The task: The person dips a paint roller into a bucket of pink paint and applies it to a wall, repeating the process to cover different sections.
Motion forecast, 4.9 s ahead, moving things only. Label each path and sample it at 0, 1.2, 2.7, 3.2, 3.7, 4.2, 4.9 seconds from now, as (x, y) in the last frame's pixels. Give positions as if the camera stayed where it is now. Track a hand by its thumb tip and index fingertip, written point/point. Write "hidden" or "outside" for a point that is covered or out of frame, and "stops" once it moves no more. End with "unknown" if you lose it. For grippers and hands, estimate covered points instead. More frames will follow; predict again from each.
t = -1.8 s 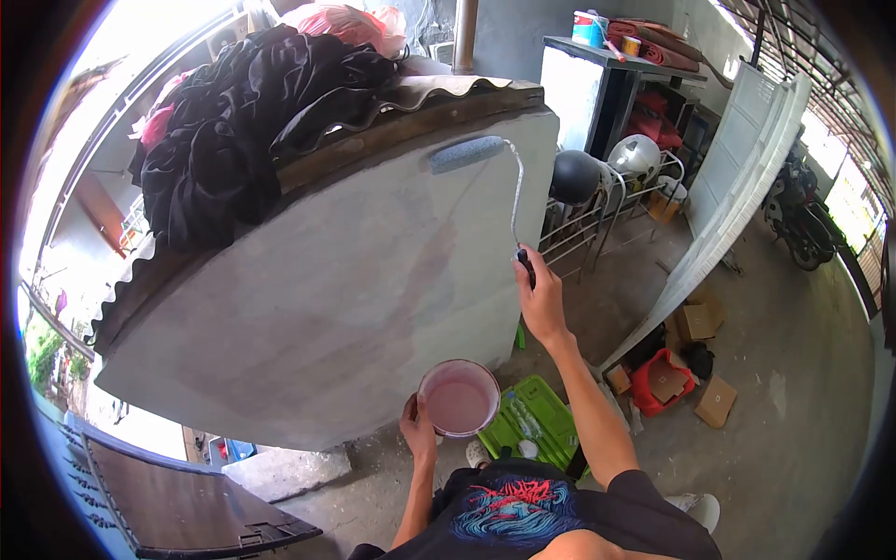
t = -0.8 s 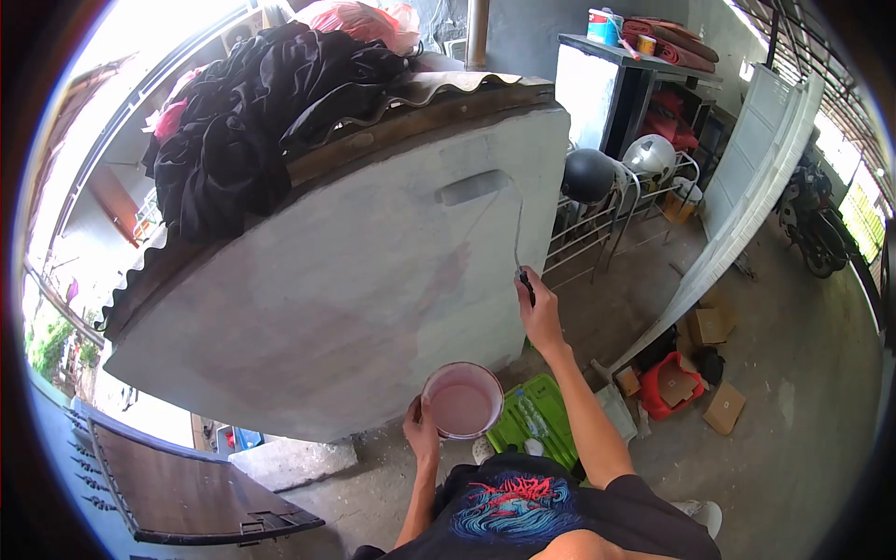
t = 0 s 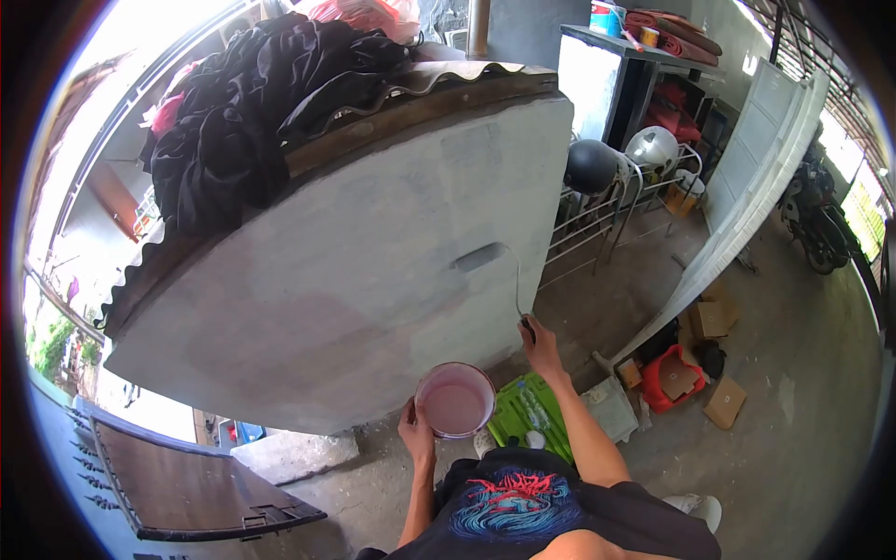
small paint roller: (518, 274) (518, 180) (514, 219) (520, 294) (521, 273) (512, 305) (565, 202)
small bucket of pink paint: (455, 400) (458, 394) (455, 390) (457, 390) (461, 383) (457, 377) (461, 364)
left hand: (419, 401)/(415, 397) (421, 392)/(420, 388) (419, 389)/(418, 386) (421, 386)/(420, 383) (425, 380)/(423, 378) (422, 375)/(421, 373) (426, 356)/(427, 353)
right hand: (523, 328)/(525, 316) (517, 261)/(521, 245) (515, 289)/(516, 278) (524, 333)/(526, 328) (524, 321)/(525, 316) (515, 341)/(516, 341) (563, 256)/(556, 254)

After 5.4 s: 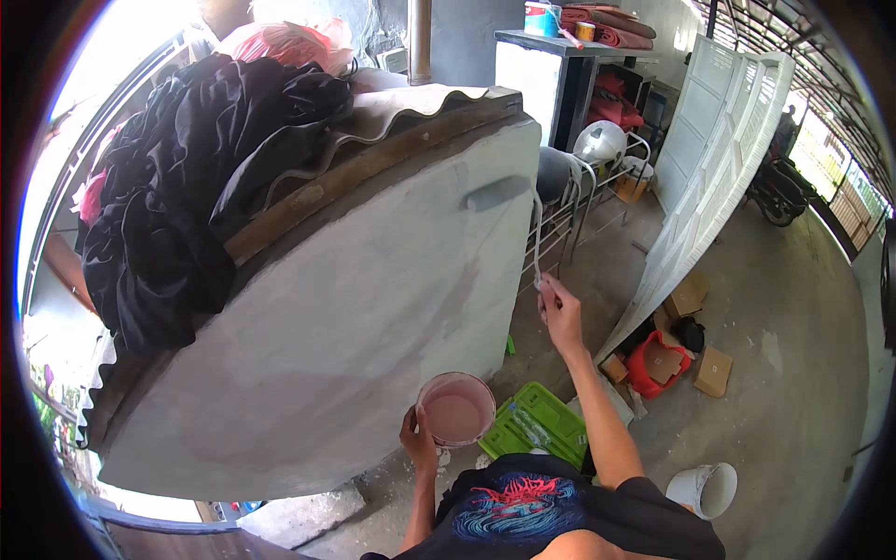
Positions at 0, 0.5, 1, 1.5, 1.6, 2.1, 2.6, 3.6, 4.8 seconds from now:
small paint roller: (538, 221) (534, 244) (531, 239) (529, 275) (532, 258) (519, 317) (520, 309) (554, 218) (549, 257)
left hand: (421, 409)/(419, 404) (418, 409)/(416, 405) (415, 418)/(413, 414) (413, 415)/(410, 411) (415, 414)/(412, 410) (415, 408)/(413, 404) (417, 405)/(415, 402) (405, 417)/(405, 413) (412, 410)/(407, 405)
right hand: (542, 286)/(538, 276) (537, 302)/(534, 296) (537, 303)/(533, 295) (538, 326)/(536, 321) (537, 312)/(533, 307) (532, 354)/(531, 358) (532, 350)/(530, 347) (561, 273)/(554, 270) (558, 308)/(553, 309)

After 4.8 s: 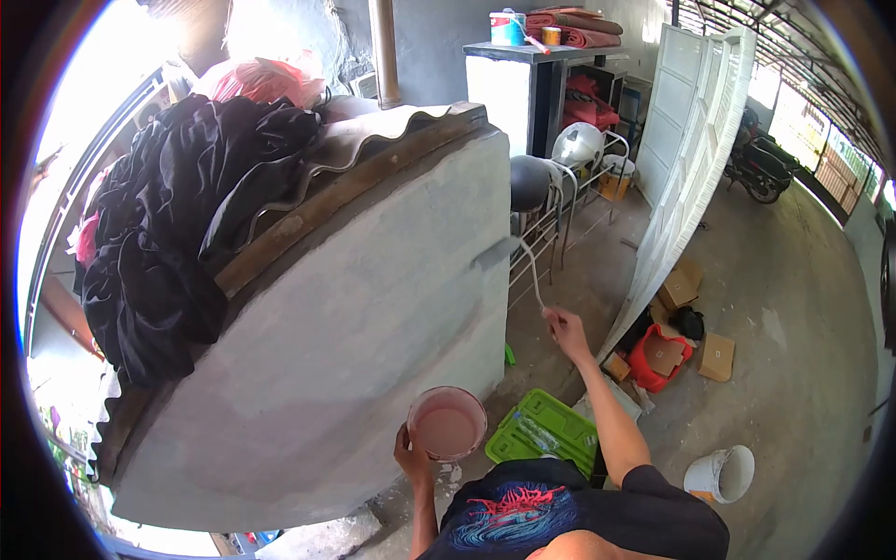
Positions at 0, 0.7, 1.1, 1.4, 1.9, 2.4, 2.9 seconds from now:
small paint roller: (532, 263) (540, 217) (542, 197) (532, 267) (538, 250) (529, 302) (531, 306)
right hand: (547, 312)/(542, 314) (554, 270)/(547, 271) (557, 256)/(547, 256) (546, 313)/(541, 318) (551, 299)/(544, 300) (546, 335)/(547, 340) (544, 339)/(547, 343)

